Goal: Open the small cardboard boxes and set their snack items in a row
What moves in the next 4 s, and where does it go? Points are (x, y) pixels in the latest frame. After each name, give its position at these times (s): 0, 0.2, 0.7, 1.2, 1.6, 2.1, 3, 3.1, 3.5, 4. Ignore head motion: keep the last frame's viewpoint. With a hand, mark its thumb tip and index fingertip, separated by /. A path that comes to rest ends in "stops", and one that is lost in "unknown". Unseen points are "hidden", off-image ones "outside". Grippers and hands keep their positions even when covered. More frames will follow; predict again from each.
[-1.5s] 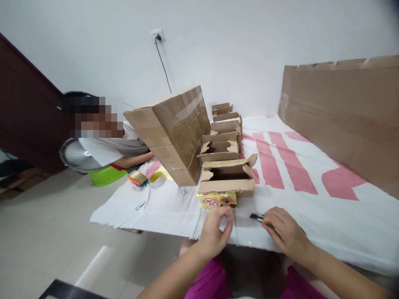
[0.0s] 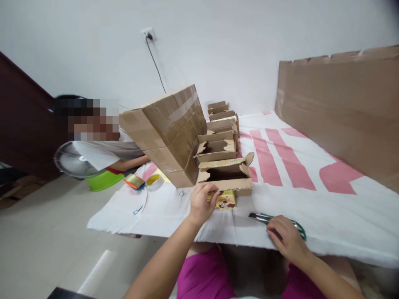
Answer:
left hand: (217, 191)/(216, 187) (216, 190)/(215, 186) (215, 189)/(213, 184) (217, 190)/(219, 190) (217, 189)/(217, 190) (215, 190)/(218, 187) (240, 230)/(242, 218) (232, 226)/(233, 217) (232, 228)/(235, 225) (232, 229)/(235, 227)
right hand: (270, 229)/(269, 232) (269, 228)/(266, 230) (224, 195)/(218, 194) (222, 188)/(223, 190) (223, 187)/(224, 190) (233, 198)/(226, 190) (255, 221)/(251, 218) (259, 224)/(255, 224) (253, 244)/(250, 244) (258, 248)/(258, 253)

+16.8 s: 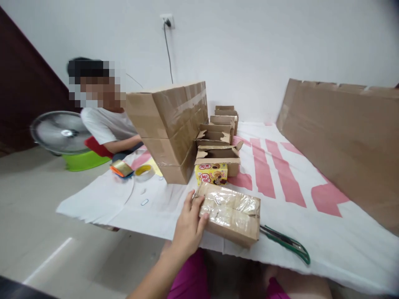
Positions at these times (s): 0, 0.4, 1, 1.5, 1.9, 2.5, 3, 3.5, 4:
green utility knife: (286, 243) (286, 243) (295, 213) (221, 201) (221, 201) (224, 203) (252, 213) (309, 221) (294, 230)
left hand: (204, 212)/(203, 197) (209, 218)/(209, 203) (208, 222)/(206, 206) (208, 223)/(206, 206) (208, 223)/(206, 206) (208, 222)/(206, 206) (208, 222)/(206, 206) (208, 222)/(206, 206) (215, 221)/(212, 210)

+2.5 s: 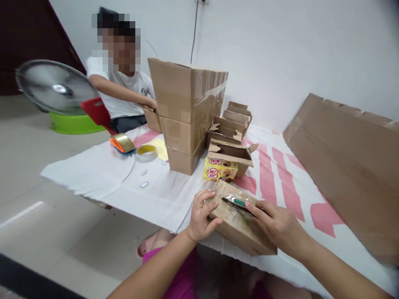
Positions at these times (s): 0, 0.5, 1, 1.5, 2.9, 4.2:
green utility knife: (243, 205) (271, 222) (323, 240) (305, 245) hidden hidden
small taped cardboard box: (242, 221) (244, 219) (245, 219) (249, 220) (259, 235) (258, 235)
left hand: (221, 222)/(220, 204) (220, 221)/(219, 204) (220, 220)/(219, 204) (226, 221)/(224, 209) (228, 238)/(233, 228) (229, 238)/(232, 225)
right hand: (261, 215)/(248, 204) (299, 233)/(278, 223) (324, 254)/(323, 234) (304, 251)/(301, 238) (292, 261)/(285, 246) (254, 220)/(243, 209)

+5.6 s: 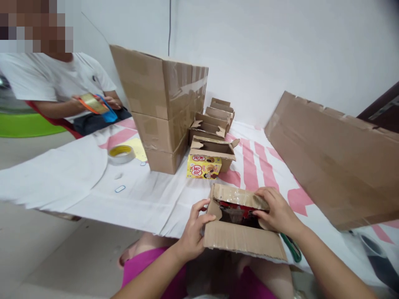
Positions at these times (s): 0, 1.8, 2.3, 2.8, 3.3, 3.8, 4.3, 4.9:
small taped cardboard box: (241, 223) (242, 225) (244, 213) (246, 208) (245, 209) (246, 212) (244, 215) (237, 206)
red snack packet: (237, 213) (238, 211) (240, 210) (242, 209) (239, 211) (246, 202) (265, 190) (312, 202)
left hand: (215, 231)/(215, 218) (213, 234)/(213, 214) (222, 230)/(228, 218) (236, 243)/(237, 220) (230, 244)/(222, 217) (229, 242)/(223, 219) (220, 235)/(213, 224) (209, 219)/(206, 218)
right hand: (256, 207)/(255, 196) (252, 210)/(252, 211) unknown

